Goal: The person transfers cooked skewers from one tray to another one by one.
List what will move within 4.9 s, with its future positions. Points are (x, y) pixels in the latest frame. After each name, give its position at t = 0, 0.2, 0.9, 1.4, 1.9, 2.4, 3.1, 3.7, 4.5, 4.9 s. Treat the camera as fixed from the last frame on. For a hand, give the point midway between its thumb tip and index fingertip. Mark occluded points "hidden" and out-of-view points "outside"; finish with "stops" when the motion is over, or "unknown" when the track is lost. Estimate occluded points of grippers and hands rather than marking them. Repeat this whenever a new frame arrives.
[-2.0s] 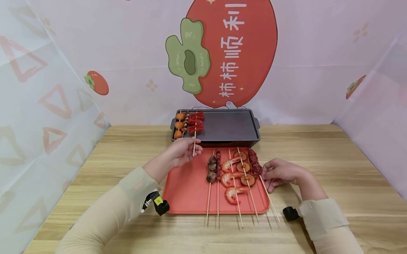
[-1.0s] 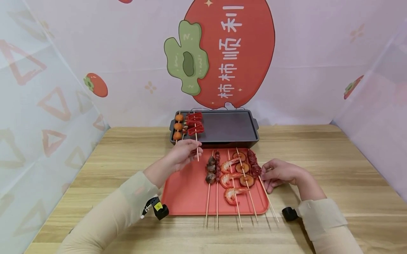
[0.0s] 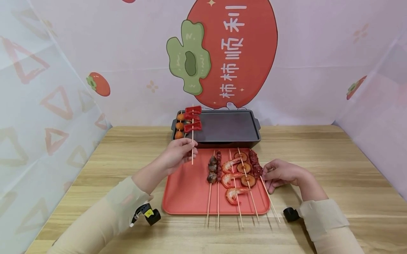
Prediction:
red pepper skewer: (193, 126) (193, 128) (196, 142) (196, 150) (198, 159) (197, 163) (199, 170) (197, 176) stops
left hand: (193, 144) (193, 147) (193, 163) (193, 174) (195, 184) (192, 187) (193, 196) (191, 202) (192, 199) (194, 200)

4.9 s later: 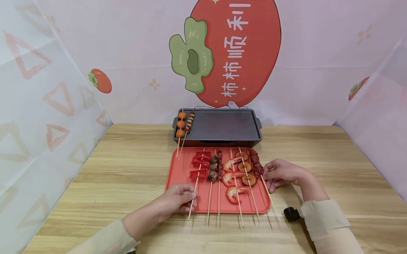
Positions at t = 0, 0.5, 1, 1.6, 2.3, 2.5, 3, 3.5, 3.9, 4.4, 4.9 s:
left hand: (195, 198) (197, 196) (196, 195) (194, 195) (177, 159) (175, 145) (176, 134) (176, 136) (179, 139) (181, 138) (186, 142)

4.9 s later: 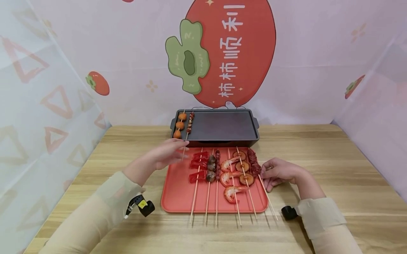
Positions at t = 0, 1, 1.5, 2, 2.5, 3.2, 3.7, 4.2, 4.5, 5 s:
thin mixed meat skewer: (189, 129) (191, 128) (191, 129) (193, 126) (192, 123) (191, 127) (190, 139) (189, 151) (190, 156) (189, 164)
left hand: (183, 143) (190, 142) (191, 142) (192, 141) (191, 141) (188, 151) (187, 165) (187, 179) (186, 185) (184, 192)

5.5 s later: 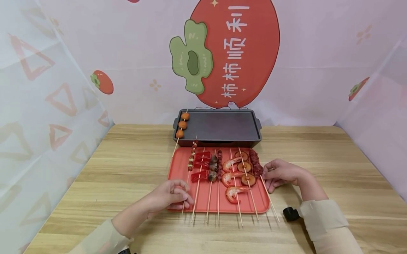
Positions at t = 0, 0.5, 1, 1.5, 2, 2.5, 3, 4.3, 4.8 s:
thin mixed meat skewer: (190, 167) (188, 169) (187, 172) (185, 176) stops
left hand: (185, 195) (184, 198) (183, 203) (180, 206) (182, 202) (183, 199) (181, 196) (168, 144) (173, 144)

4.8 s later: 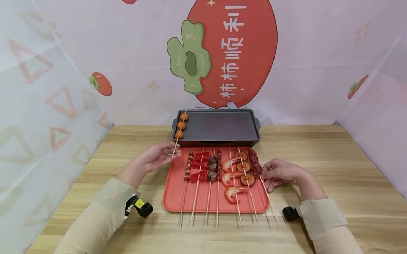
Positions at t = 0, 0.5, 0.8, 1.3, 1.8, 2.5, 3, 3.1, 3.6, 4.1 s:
orange ball skewer: (179, 134) (179, 134) (180, 133) (183, 133) (182, 129) (177, 132) (171, 144) (171, 146) (171, 161) (163, 172)
left hand: (172, 145) (175, 146) (175, 145) (178, 145) (176, 142) (172, 147) (167, 160) (167, 163) (164, 179) (162, 194)

